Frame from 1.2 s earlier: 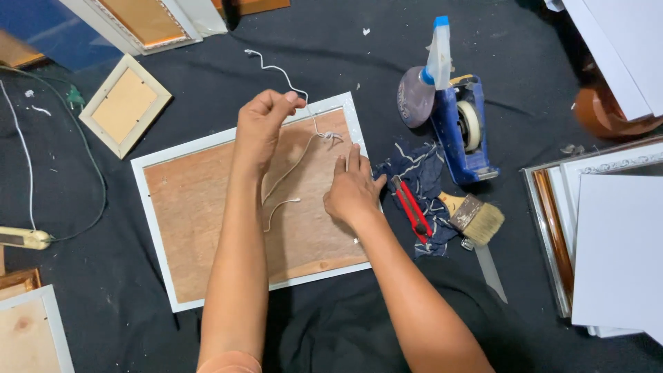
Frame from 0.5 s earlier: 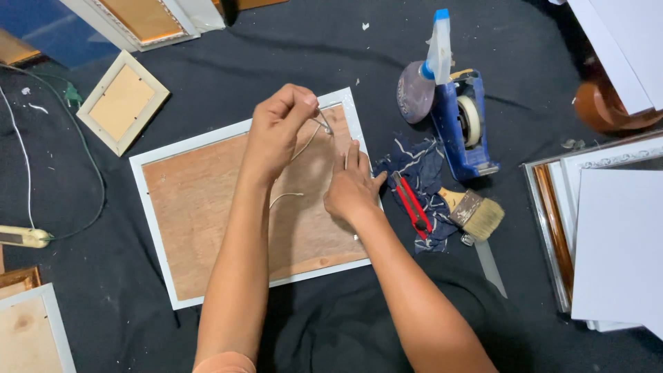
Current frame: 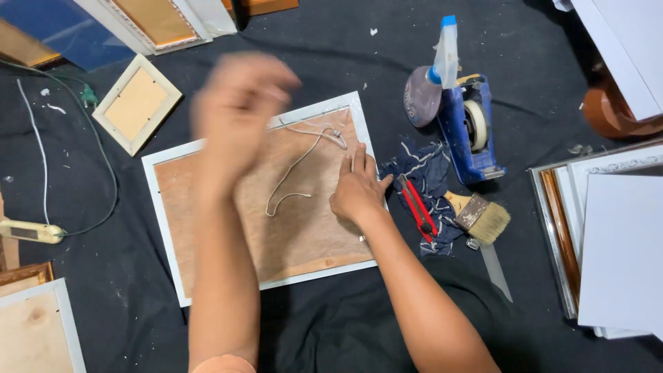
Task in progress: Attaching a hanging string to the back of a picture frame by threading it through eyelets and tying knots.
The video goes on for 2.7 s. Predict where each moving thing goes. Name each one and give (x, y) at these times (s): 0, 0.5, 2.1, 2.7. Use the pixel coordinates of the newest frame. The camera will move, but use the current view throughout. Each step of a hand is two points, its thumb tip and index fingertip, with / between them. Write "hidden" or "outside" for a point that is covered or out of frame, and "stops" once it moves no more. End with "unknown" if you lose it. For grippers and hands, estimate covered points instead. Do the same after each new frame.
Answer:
white string: (316, 140) (318, 120) hidden (269, 32)
white picture frame with brown plywood back: (265, 200) (265, 200) (265, 200) (276, 189)
left hand: (274, 101)/(280, 87) (334, 137)/(335, 127) unknown
right hand: (339, 196)/(351, 157) (334, 194)/(350, 156) (333, 189)/(350, 155) (356, 168)/(372, 152)

